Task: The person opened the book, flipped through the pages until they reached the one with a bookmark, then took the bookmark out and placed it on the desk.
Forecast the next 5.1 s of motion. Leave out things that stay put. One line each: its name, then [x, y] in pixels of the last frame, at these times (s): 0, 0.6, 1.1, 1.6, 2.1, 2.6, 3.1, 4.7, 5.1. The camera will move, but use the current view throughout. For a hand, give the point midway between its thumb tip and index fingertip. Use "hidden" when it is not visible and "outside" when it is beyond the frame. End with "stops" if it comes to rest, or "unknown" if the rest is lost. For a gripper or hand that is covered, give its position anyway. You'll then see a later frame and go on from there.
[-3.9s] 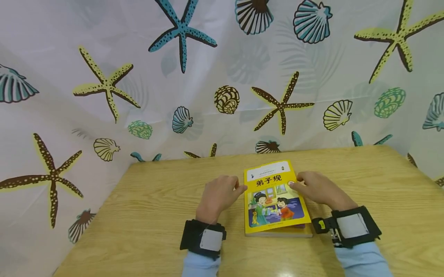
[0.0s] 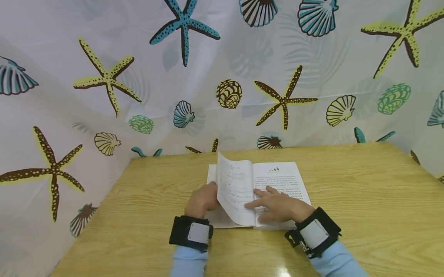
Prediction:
right hand: [252, 211] [251, 211] [261, 205] unknown

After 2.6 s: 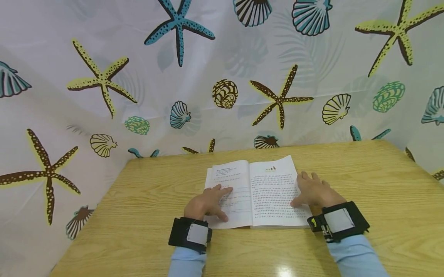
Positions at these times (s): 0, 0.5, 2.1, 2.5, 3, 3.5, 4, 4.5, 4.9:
right hand: [294, 187] [292, 181] [245, 212] [245, 212] [266, 202] [295, 193] [300, 191] [295, 187] [291, 185]

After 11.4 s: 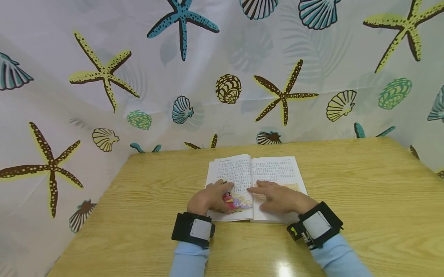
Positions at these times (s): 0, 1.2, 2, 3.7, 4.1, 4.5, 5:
right hand: [255, 197] [299, 184] [294, 187] [252, 201] [251, 201] [252, 202] [261, 196]

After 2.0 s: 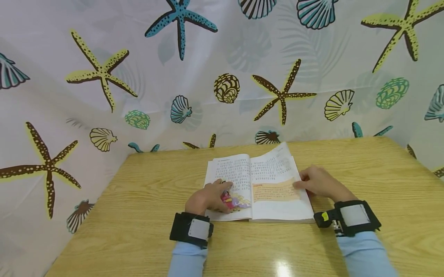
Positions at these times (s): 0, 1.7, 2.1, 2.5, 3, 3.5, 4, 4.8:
right hand: [292, 186] [250, 201] [250, 201] [250, 201] [259, 195] [292, 187] [296, 185] [296, 184]

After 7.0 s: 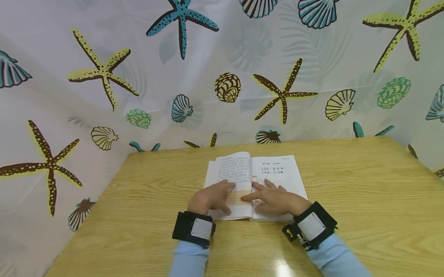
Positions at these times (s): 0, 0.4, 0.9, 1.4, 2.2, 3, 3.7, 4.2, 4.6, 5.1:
right hand: [249, 201] [250, 199] [285, 188] [293, 184] [296, 179] [297, 178] [293, 172] [253, 196] [250, 200] [250, 200]

